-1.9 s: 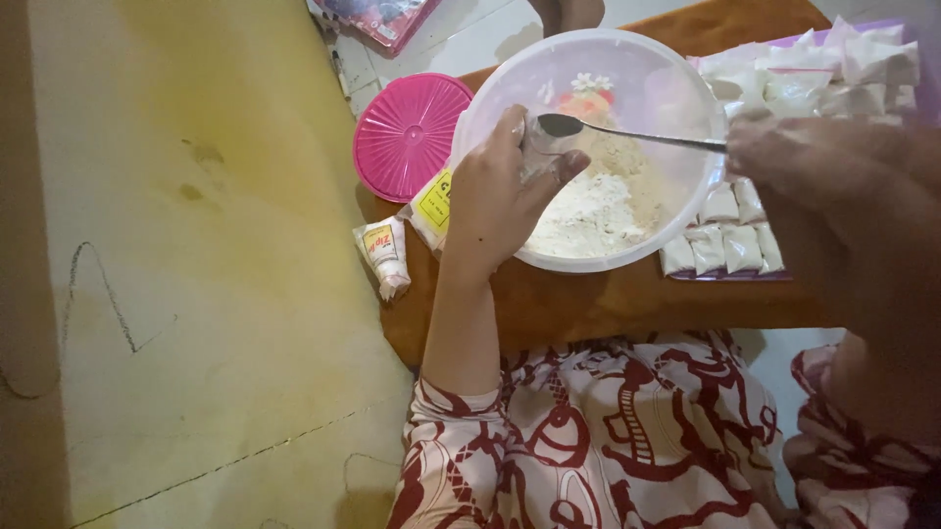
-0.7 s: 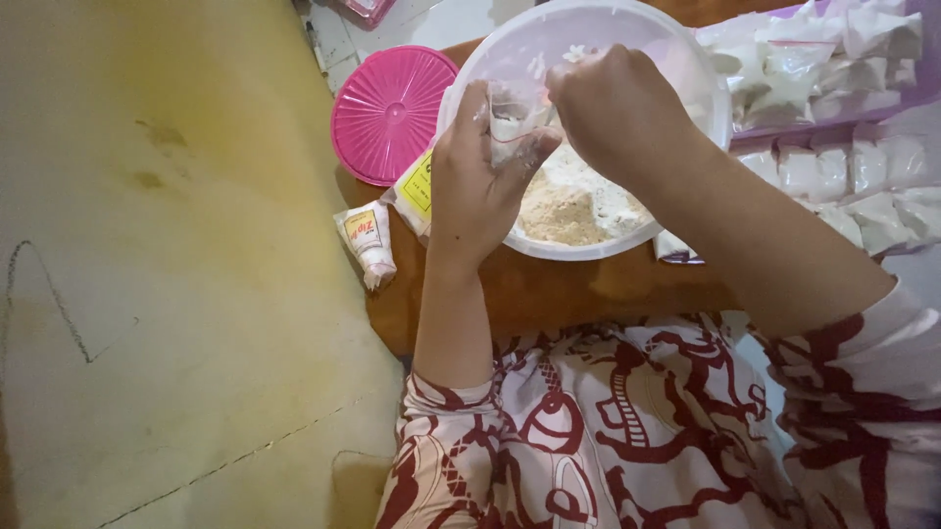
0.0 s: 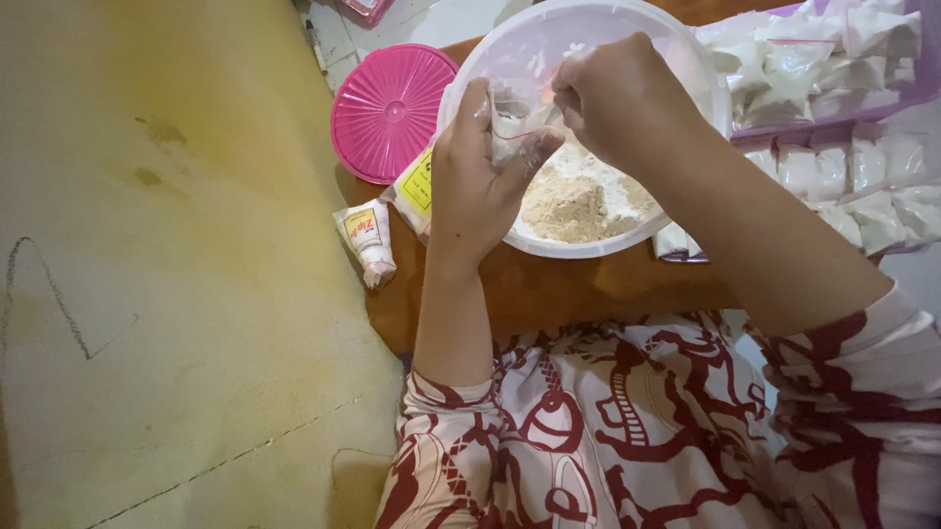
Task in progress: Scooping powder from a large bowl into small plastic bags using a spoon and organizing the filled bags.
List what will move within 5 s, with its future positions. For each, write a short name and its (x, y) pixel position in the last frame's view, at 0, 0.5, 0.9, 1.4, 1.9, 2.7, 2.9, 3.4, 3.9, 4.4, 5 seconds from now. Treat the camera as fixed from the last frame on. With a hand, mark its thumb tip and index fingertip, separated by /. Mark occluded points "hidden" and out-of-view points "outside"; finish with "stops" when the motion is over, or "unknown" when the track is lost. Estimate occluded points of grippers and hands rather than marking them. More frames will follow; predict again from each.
long metal spoon: (554, 112) (557, 95) (563, 84) (625, 39) (693, 45) (624, 100) (549, 92) (549, 107) (540, 102) (551, 89) (572, 75)
small clear zip bag: (513, 123) (510, 124) (506, 125) (523, 127) (543, 132) (503, 123) (495, 126) (493, 131) stops
left hand: (562, 136)/(522, 103) (563, 140)/(519, 99) (559, 137)/(511, 92) (572, 148)/(518, 117) (586, 156)/(514, 101) (525, 129)/(511, 91) (542, 139)/(503, 94) (541, 143)/(498, 81) (542, 142)/(500, 82) (550, 144)/(508, 105) (556, 147)/(513, 114)
right hand: (567, 93)/(561, 84) (577, 86)/(572, 56) (590, 57)/(585, 49) outside outside (675, 47)/(676, 62) (571, 62)/(589, 76) (569, 80)/(580, 92) (559, 82)/(543, 67) (588, 56)/(578, 44) (628, 37)/(613, 21)

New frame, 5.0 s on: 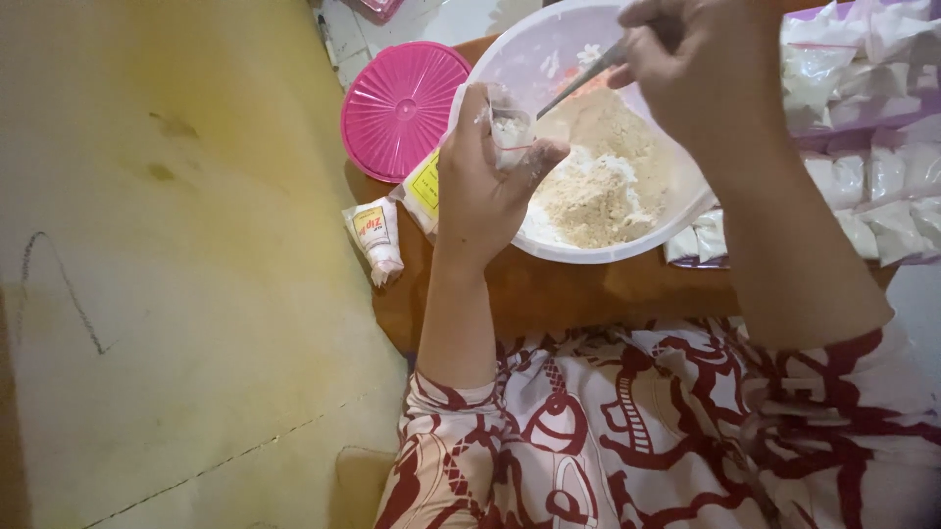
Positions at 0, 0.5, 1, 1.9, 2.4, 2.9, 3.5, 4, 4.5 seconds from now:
long metal spoon: (585, 76) (690, 34) (696, 58) (608, 91) (564, 112) (560, 109) (569, 98) (662, 52) (700, 26)
small clear zip bag: (510, 134) (542, 129) (552, 130) (512, 124) (507, 126) (507, 127) (493, 126) (486, 119) (528, 130)
left hand: (568, 148)/(526, 114) (590, 145)/(530, 121) (596, 150)/(535, 116) (546, 129)/(517, 91) (560, 142)/(513, 92) (559, 138)/(508, 96) (532, 143)/(502, 93) (527, 135)/(488, 78) (556, 134)/(520, 104)
right hand: (643, 39)/(628, 22) outside (854, 6)/outside (652, 54)/(665, 86) (593, 91)/(585, 88) (577, 100)/(567, 85) (604, 66)/(590, 63) outside outside

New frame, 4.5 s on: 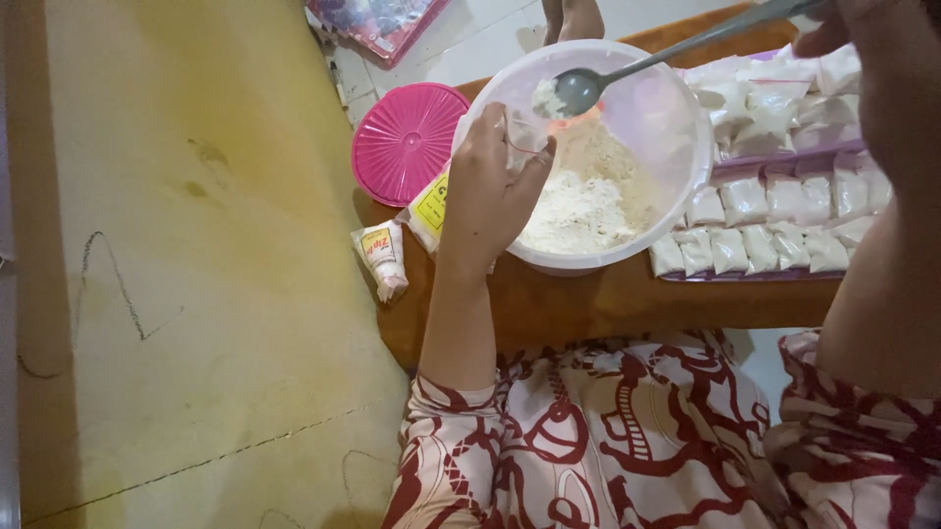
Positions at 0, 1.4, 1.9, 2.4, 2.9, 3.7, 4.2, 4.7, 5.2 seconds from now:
long metal spoon: (669, 54) (546, 127) (549, 119) (576, 102) (676, 73) (674, 97) (590, 172) (695, 91) (543, 128)
small clear zip bag: (523, 143) (509, 147) (511, 149) (506, 145) (544, 155) (546, 163) (530, 161) (521, 136) (509, 135)
left hand: (547, 145)/(516, 120) (559, 168)/(525, 118) (563, 168)/(524, 121) (562, 169)/(524, 146) (588, 176)/(531, 140) (593, 188)/(532, 142) (580, 181)/(519, 122) (539, 143)/(521, 113) (548, 154)/(513, 116)
right hand: outside/(805, 8) (569, 109)/(557, 99) (568, 100)/(561, 85) (620, 66)/(612, 51) (819, 23)/(793, 2) (834, 12)/(785, 34) (673, 221)/(641, 186) (825, 62)/(803, 55) (563, 115)/(569, 117)

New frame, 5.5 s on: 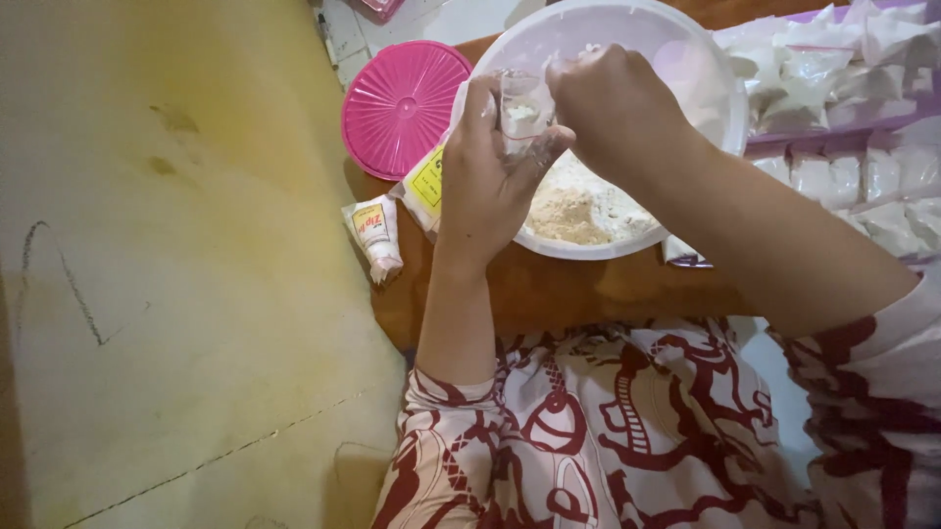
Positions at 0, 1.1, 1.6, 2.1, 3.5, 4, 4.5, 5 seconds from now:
long metal spoon: (566, 97) (609, 74) (702, 23) (700, 57) hidden (546, 109) (562, 90) (610, 62)
small clear zip bag: (522, 113) (522, 118) (540, 128) (543, 134) (519, 126) stops
left hand: (572, 137)/(526, 93) (575, 136)/(526, 91) (590, 143)/(533, 120) (600, 150)/(538, 118) (556, 137)/(525, 95) (560, 137)/(526, 94) (561, 137)/(523, 96) (575, 139)/(532, 98)
right hand: (569, 128)/(581, 104) (678, 35)/(660, 18) outside (889, 4)/(833, 41) (580, 86)/(577, 83) (567, 91)/(573, 102) (588, 60)/(583, 45) (679, 5)/outside

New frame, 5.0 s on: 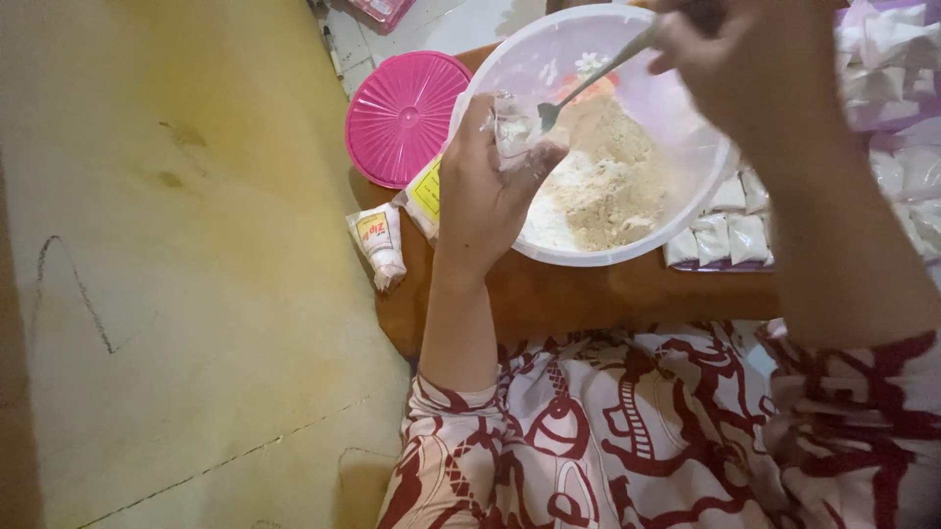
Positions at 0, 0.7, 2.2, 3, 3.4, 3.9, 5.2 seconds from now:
long metal spoon: (600, 72) (684, 57) (625, 145) hidden hidden hidden hidden
small clear zip bag: (515, 135) (543, 146) (533, 146) (573, 125) (574, 124) (574, 140) (580, 142)
left hand: (564, 149)/(523, 109) (590, 163)/(530, 124) (589, 158)/(529, 121) (579, 182)/(541, 139) (555, 133)/(546, 107) (556, 140)/(548, 131) (576, 155)/(569, 141)
right hand: (665, 16)/(668, 1) (842, 26)/outside (654, 121)/(624, 109) (597, 129)/(598, 127) (606, 147)/(606, 133) (613, 142)/(612, 141) (594, 151)/(596, 141)

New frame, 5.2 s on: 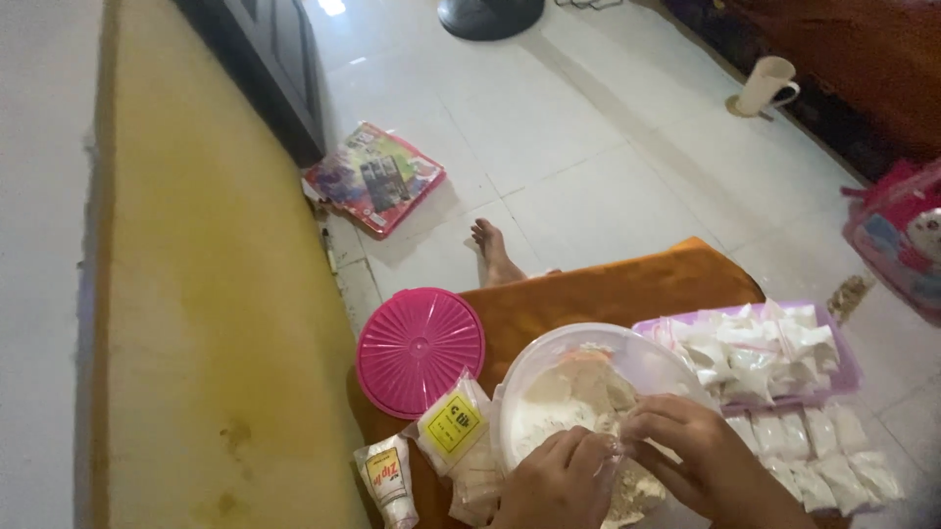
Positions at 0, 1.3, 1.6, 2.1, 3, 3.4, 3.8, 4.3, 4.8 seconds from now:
small clear zip bag: (613, 448) (614, 438) (609, 465) (609, 455) (614, 456) (608, 463) (623, 452) (624, 465) (624, 470)
left hand: (611, 461)/(605, 452) (600, 453)/(585, 436) (592, 452)/(583, 447) (588, 449)/(577, 445) (619, 466)/(603, 448) (620, 466)/(606, 459) (608, 449)/(584, 444) (614, 456)/(592, 454) (616, 468)/(597, 479)
right hand: (626, 457)/(627, 449) (637, 442)/(641, 436) (636, 449)/(640, 453) (633, 453)/(640, 450) (633, 457)/(634, 450) (633, 459)/(632, 451) (647, 440)/(646, 438) (634, 452)/(630, 442) (630, 461)/(629, 458)

